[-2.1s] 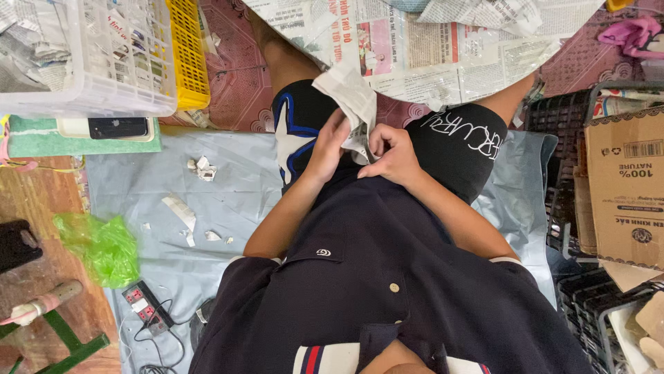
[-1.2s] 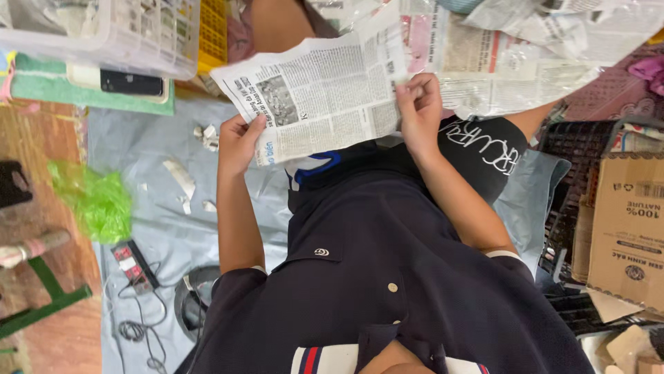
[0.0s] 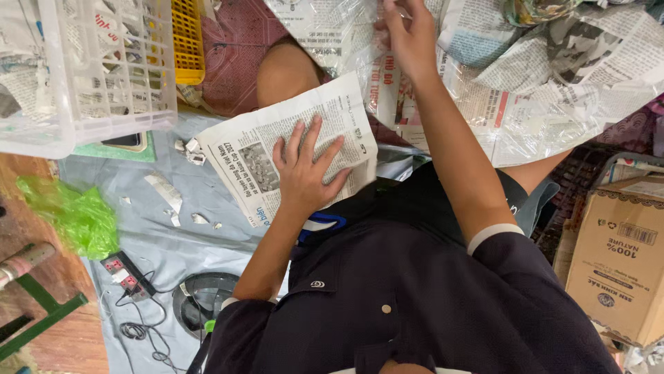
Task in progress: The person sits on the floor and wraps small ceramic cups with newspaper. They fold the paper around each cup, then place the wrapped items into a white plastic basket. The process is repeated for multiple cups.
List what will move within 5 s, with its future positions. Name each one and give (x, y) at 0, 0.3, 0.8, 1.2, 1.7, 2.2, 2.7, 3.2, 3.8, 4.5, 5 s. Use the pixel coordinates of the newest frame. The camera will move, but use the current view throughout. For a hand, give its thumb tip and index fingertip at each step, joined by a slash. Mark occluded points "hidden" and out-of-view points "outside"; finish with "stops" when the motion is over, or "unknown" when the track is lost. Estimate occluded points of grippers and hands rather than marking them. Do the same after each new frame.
newspaper sheet with black-and-white photo: (285, 148) (289, 149) (278, 147) (290, 169) (301, 171) (323, 148) (316, 161) (301, 176) (299, 183) (310, 170) (315, 172)
small white ceramic saucer: hidden (403, 26) (306, 149) (295, 159) (300, 174) (302, 160) (303, 159) hidden hidden hidden hidden
left hand: (350, 168)/(341, 139) (345, 171)/(343, 153) (349, 189)/(351, 175) (248, 187)/(197, 188) (233, 177)/(235, 169) (323, 205)/(308, 173) (322, 201)/(311, 170) (284, 168)/(264, 142) (289, 148)/(285, 140) (303, 172)/(290, 146) (303, 174)/(292, 149)
right hand: (389, 4)/outside (424, 31)/(421, 33) (335, 155)/(322, 141) (323, 160)/(308, 156) (323, 168)/(309, 168) (325, 152)/(325, 132) (332, 149)/(324, 141) (329, 202)/(311, 171) (319, 210)/(300, 171) (343, 165)/(349, 146) (353, 165)/(359, 160)

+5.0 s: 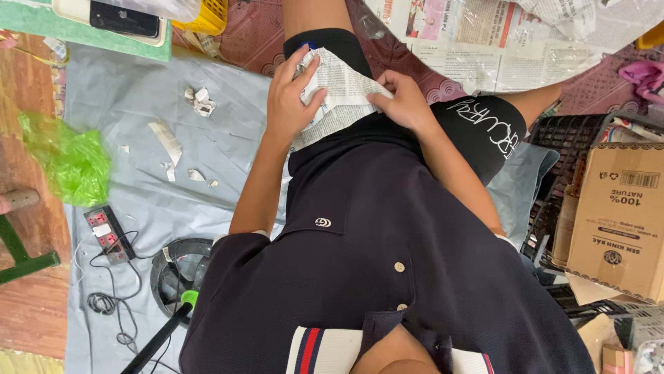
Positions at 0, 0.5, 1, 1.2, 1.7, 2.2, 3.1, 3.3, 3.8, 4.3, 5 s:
newspaper sheet with black-and-white photo: (334, 96) (323, 92) (322, 92) (317, 98) (318, 90) (320, 91) (324, 76) (321, 78) (320, 71) (321, 77) (324, 85)
left hand: (324, 91)/(318, 58) (324, 94)/(323, 65) (320, 93)/(319, 64) (318, 99)/(313, 73) (288, 106)/(303, 77) (311, 113)/(318, 96) (326, 74)/(305, 38) (322, 75)/(309, 48) (317, 78)/(306, 54) (316, 75)/(307, 61) (316, 75)/(306, 70)
right hand: (369, 96)/(376, 93) (336, 88)/(332, 70) (332, 128)/(324, 80) (329, 136)/(320, 81) (336, 113)/(319, 64) (336, 115)/(317, 72) (329, 113)/(324, 82) (329, 112)/(326, 79) (337, 112)/(314, 81) (334, 112)/(317, 87) (336, 107)/(326, 72)

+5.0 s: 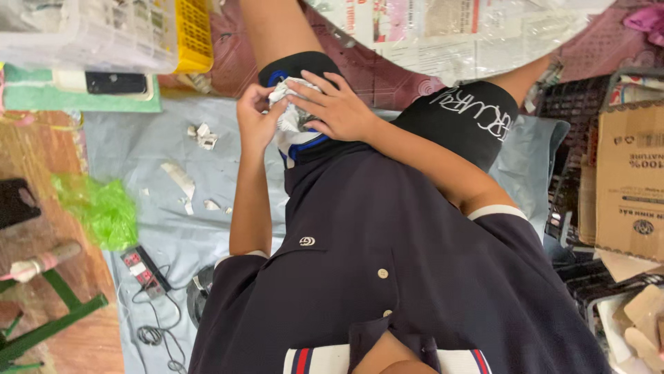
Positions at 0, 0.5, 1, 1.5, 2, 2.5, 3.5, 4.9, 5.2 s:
newspaper sheet with black-and-white photo: (294, 107) (293, 105) (397, 56) outside outside stops
newspaper sheet with blue panel: hidden hidden hidden hidden hidden hidden hidden outside (280, 66)
left hand: (286, 99)/(275, 95) (277, 93)/(275, 89) (383, 23)/(392, 10) outside outside outside outside outside (268, 113)/(267, 105)
right hand: (308, 127)/(289, 97) (312, 134)/(296, 103) (405, 86)/(405, 73) outside (436, 15)/outside (406, 47)/(408, 29) (243, 150)/(221, 125) (238, 141)/(221, 122) (336, 72)/(321, 52)

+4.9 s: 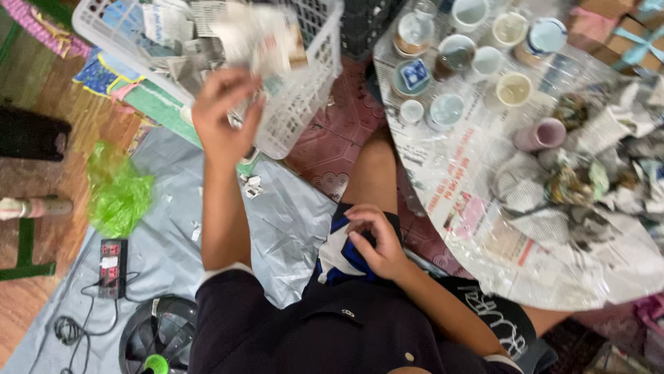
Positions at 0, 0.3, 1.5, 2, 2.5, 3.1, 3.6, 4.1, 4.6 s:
newspaper sheet with blue panel: (257, 39) (414, 206) (475, 254) (460, 250) (472, 248) (471, 246) (486, 237) (468, 247) (464, 215)
left hand: (258, 101)/(255, 86) (393, 236)/(400, 234) (450, 266)/(461, 263) (452, 244)/(459, 227) (459, 238)/(448, 237) (455, 235)/(442, 236) (455, 231)/(448, 225) (461, 241)/(465, 222) (423, 200)/(425, 192)
right hand: (353, 236)/(353, 218) (447, 229)/(437, 205) (502, 247)/(501, 236) (494, 248)/(501, 239) (464, 256)/(488, 251) (499, 250)/(506, 253) (511, 251)/(516, 253) (469, 254)/(486, 256) (508, 253)/(511, 255)

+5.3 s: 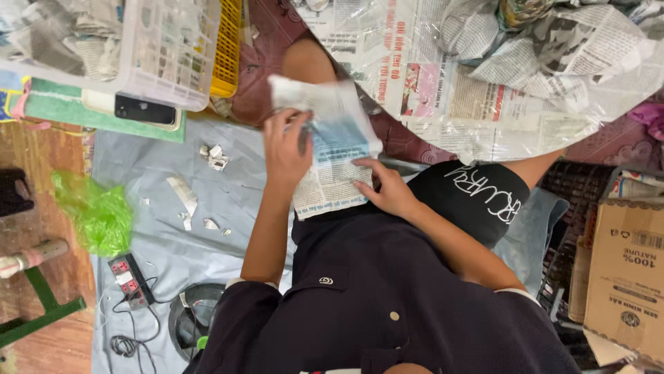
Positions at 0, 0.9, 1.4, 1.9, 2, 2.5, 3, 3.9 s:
newspaper sheet with blue panel: (327, 148) (332, 158) (337, 160) (333, 158) (331, 162) (324, 176) (318, 174) (308, 171)
pink ceramic cup: hidden hidden hidden hidden (335, 77) (313, 115) stops
left hand: (310, 136)/(308, 109) (350, 160)/(340, 112) (358, 157)/(340, 112) (347, 153)/(330, 119) (344, 153)/(330, 125) (311, 143)/(303, 129) (319, 135)/(311, 97) (314, 134)/(313, 100)
right hand: (356, 185)/(355, 161) (386, 139)/(372, 126) unknown

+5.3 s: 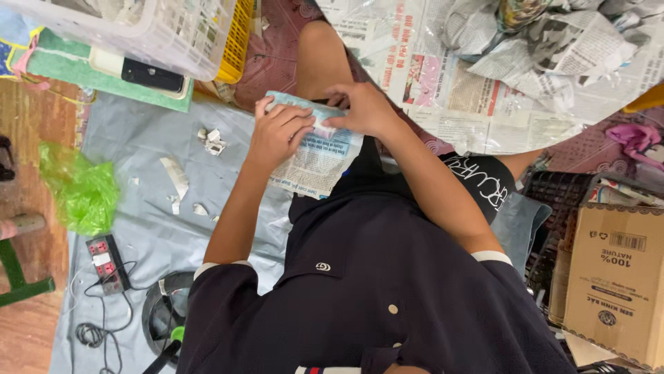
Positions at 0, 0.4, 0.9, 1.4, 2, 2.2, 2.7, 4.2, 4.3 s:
newspaper sheet with blue panel: (314, 149) (307, 155) (309, 141) (314, 133) (323, 146) (325, 143) (332, 156) (324, 163) (326, 161)
left hand: (313, 129)/(312, 120) (307, 136)/(317, 100) (307, 139)/(311, 98) (314, 136)/(313, 97) (314, 151)/(320, 122) (323, 155)/(321, 129) (327, 174)/(321, 139) (334, 176)/(317, 147) (335, 177)/(318, 148)
right hand: (328, 125)/(329, 97) (322, 139)/(324, 105) (324, 141)/(318, 105) (327, 134)/(320, 104) (329, 145)/(326, 121) (334, 151)/(331, 119) (346, 180)/(337, 151) (346, 178)/(338, 150) (350, 172)/(341, 152)

